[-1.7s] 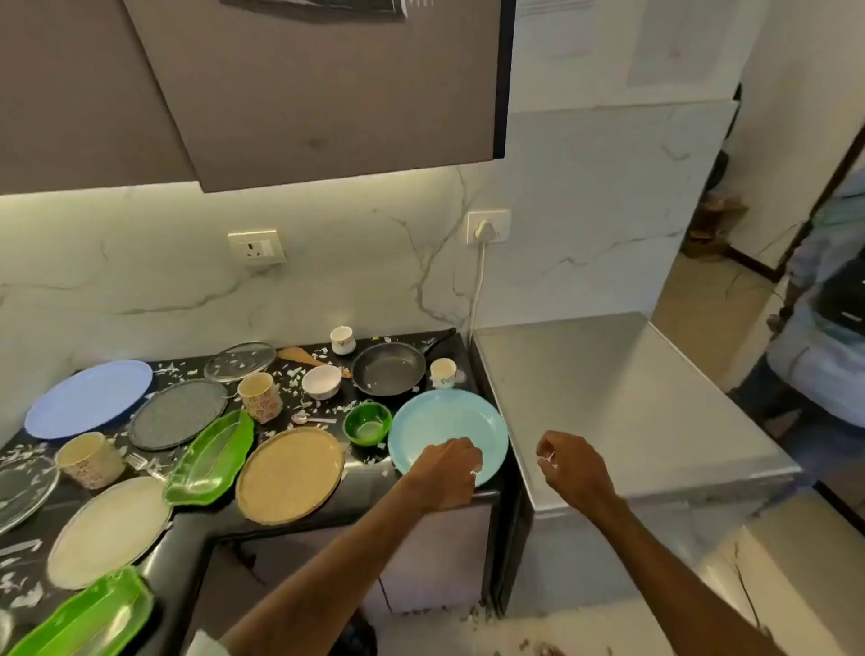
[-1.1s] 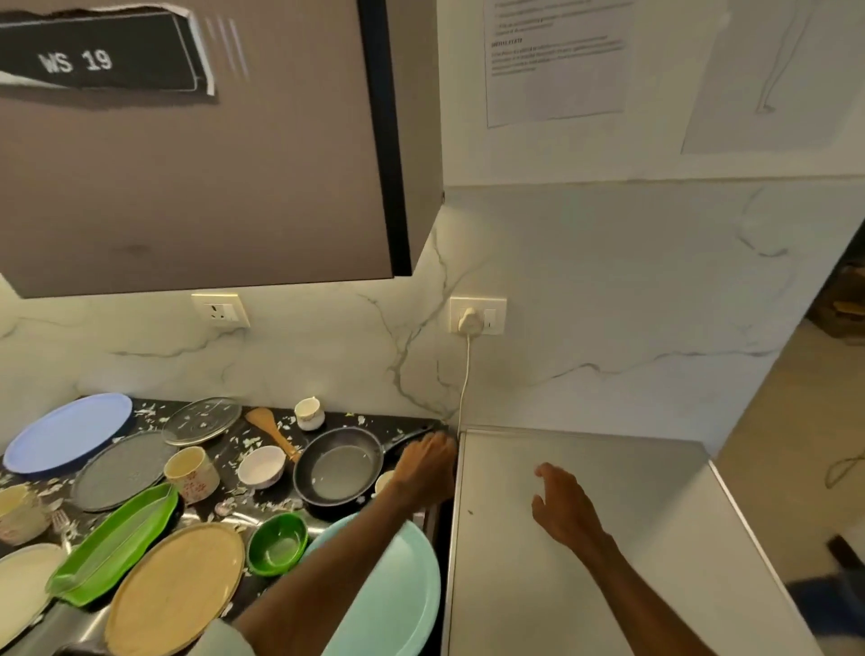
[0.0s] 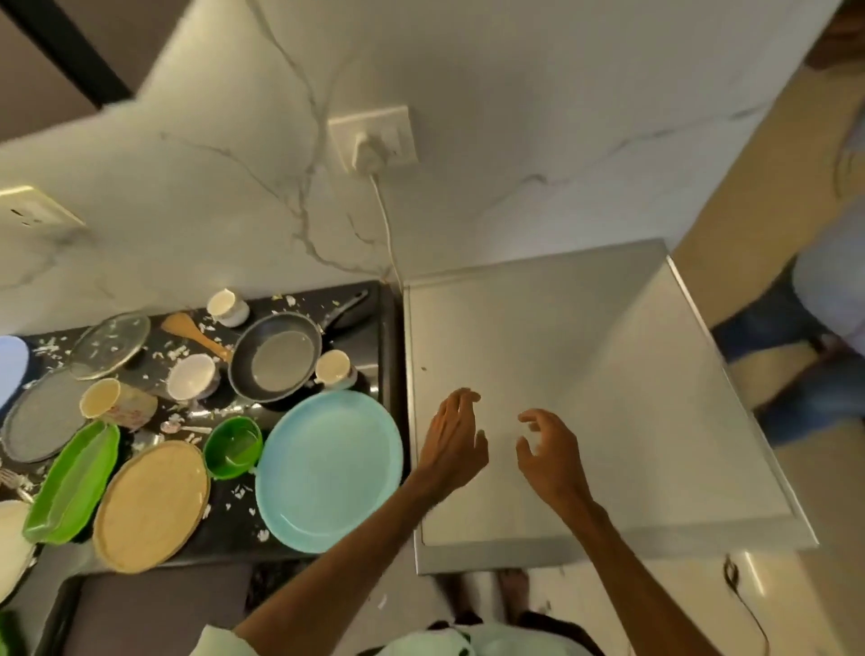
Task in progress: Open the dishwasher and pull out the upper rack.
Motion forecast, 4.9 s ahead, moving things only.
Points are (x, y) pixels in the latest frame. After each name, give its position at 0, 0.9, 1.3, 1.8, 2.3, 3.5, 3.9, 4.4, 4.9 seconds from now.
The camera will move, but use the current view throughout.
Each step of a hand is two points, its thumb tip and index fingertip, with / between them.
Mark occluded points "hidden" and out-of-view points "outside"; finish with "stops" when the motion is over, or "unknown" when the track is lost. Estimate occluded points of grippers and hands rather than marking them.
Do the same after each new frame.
silver dishwasher door: (579, 537) (579, 537) (584, 521) (585, 551) (606, 592) outside outside (581, 649) (572, 633)
left hand: (481, 436)/(479, 400) (511, 575)/(538, 575) (536, 558)/(563, 552) (570, 616)/(586, 604) outside outside outside outside outside
right hand: (519, 441)/(519, 421) (660, 566)/(601, 554) (656, 564)/(612, 551) (652, 610)/(626, 595) outside outside outside outside outside

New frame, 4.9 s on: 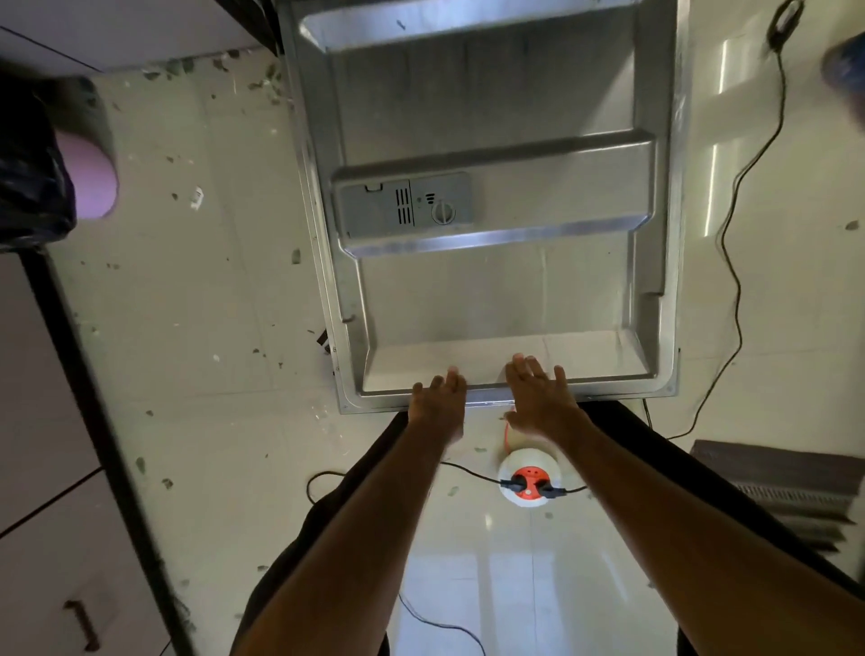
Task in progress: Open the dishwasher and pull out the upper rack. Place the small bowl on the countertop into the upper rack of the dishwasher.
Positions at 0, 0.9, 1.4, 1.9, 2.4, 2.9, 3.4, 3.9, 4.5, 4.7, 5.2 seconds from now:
silver dishwasher door: (493, 203) (494, 223) stops
grey wire upper dishwasher rack: hidden hidden hidden outside outside outside (560, 10) outside stops
left hand: (448, 421)/(459, 372) (418, 352)/(426, 306) outside outside outside (423, 488)/(449, 422) (397, 584)/(426, 456) outside unknown
right hand: (507, 413)/(510, 359) (502, 335)/(497, 296) outside outside outside (591, 478)/(585, 444) (600, 495)/(601, 441) outside/(38, 646) unknown

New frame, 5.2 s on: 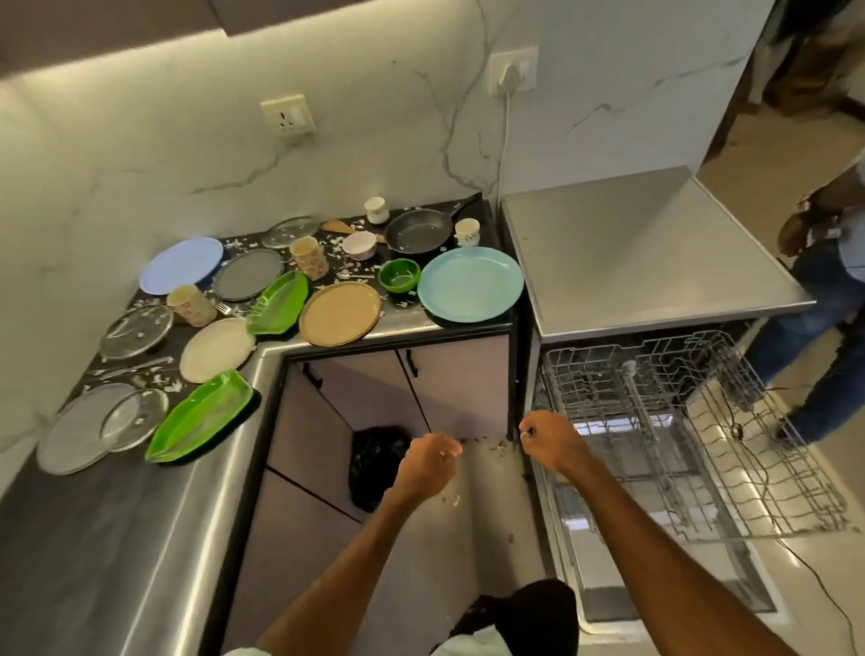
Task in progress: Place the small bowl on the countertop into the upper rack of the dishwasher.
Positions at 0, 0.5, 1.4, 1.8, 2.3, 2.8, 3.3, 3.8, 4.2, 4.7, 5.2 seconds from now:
white floral teacup: (468, 233) (468, 233) (468, 233) (468, 233) (468, 233) (467, 230) (461, 230) (407, 237) (402, 236) (416, 238) (415, 239)
small white teacup: (377, 210) (377, 210) (377, 210) (377, 210) (377, 210) (377, 210) (377, 210) (377, 210) (377, 210) (377, 208) (370, 189)
left hand: (445, 454)/(452, 462) (395, 386)/(409, 387) (387, 298)/(393, 300) (388, 273)/(391, 275) (385, 263)/(386, 264) (378, 239)/(377, 249) (375, 244)/(376, 253) (329, 244)/(314, 229) (349, 231)/(337, 214) (381, 217)/(377, 210) (365, 177)/(362, 188)
right hand: (532, 440)/(527, 448) (453, 388)/(449, 390) (418, 298)/(424, 296) (421, 280)/(418, 276) (415, 270)/(414, 266) (453, 229)/(470, 214) (447, 234)/(459, 220) (395, 216)/(406, 223) (390, 212)/(398, 223) (407, 210)/(412, 225) (410, 211)/(410, 223)

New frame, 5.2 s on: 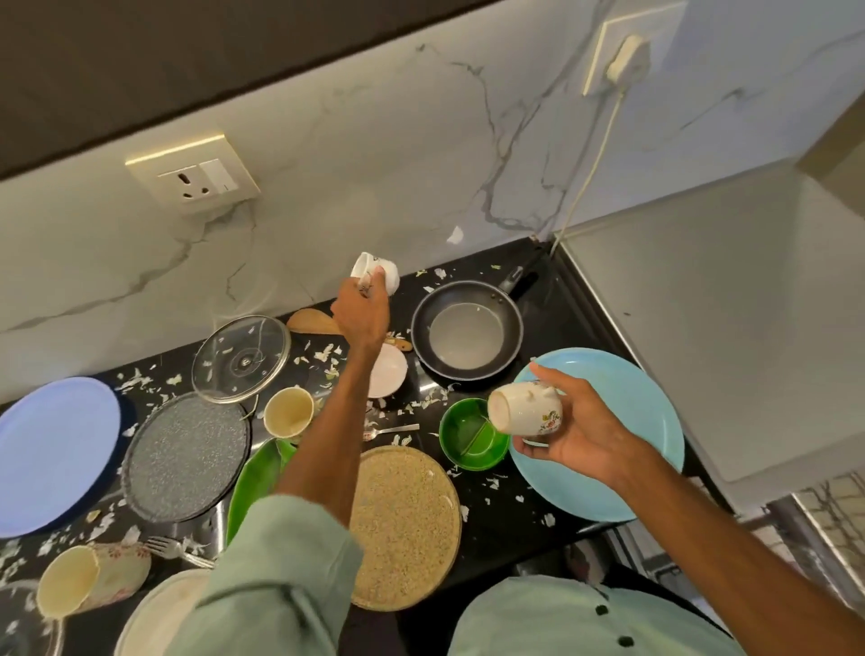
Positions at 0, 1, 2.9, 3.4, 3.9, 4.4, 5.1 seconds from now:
white floral teacup: (526, 408) outside (795, 510) (756, 486) stops
small white teacup: (374, 275) (862, 590) hidden hidden hidden hidden hidden
left hand: (376, 269)/(367, 283) outside unknown
right hand: (524, 376)/(517, 389) outside (773, 512)/(792, 499) (737, 490)/(772, 474) (764, 524)/(794, 509) (809, 539)/(790, 518) (556, 513)/(546, 512)

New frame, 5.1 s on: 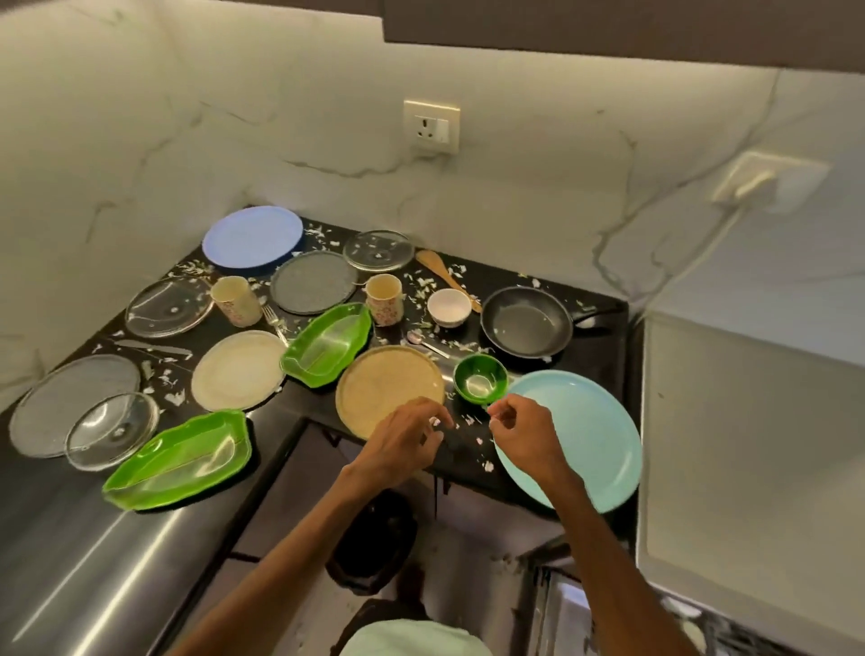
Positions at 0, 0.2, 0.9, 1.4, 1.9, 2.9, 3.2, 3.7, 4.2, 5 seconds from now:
left hand: (439, 438)/(450, 428) (416, 407)/(423, 397) (396, 324)/(382, 302) (326, 324)/(324, 316) (269, 346)/(265, 340) (266, 391)/(269, 388) (291, 370)/(297, 366) (309, 377)/(313, 380) (351, 376)/(360, 374) (441, 343)/(446, 305)
right hand: (494, 422)/(488, 414) (476, 408)/(470, 400) (448, 356)/(445, 350) (383, 342)/(376, 340) (327, 347)/(318, 346) (306, 384)/(297, 386) (337, 377)/(329, 377) (360, 387)/(352, 381) (422, 395)/(429, 379) (464, 400)/(467, 405)

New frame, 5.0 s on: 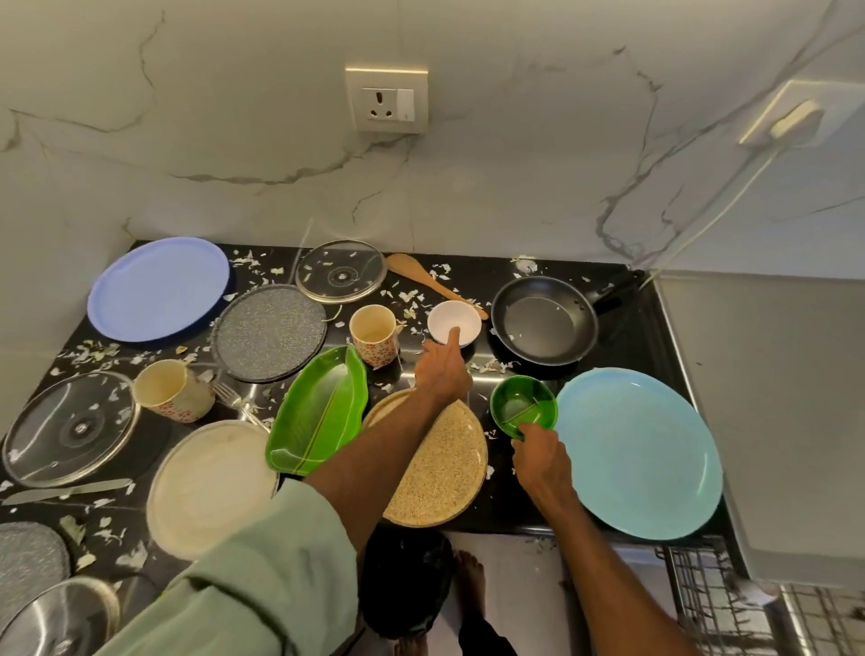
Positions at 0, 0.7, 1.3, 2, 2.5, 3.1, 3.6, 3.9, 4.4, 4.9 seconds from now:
small white floral bowl: (454, 323) (461, 319) (558, 474) outside outside outside outside outside outside outside
small green bowl: (523, 406) (536, 419) (649, 548) outside outside outside outside outside outside outside
left hand: (466, 378)/(456, 327) (475, 338)/(455, 333) (594, 509)/(552, 440) outside outside outside outside/(862, 549) outside/(862, 549) outside/(861, 554) outside
right hand: (516, 441)/(519, 444) (529, 429)/(540, 441) (685, 577)/(674, 546) outside outside outside outside (845, 627)/outside (862, 616)/outside outside

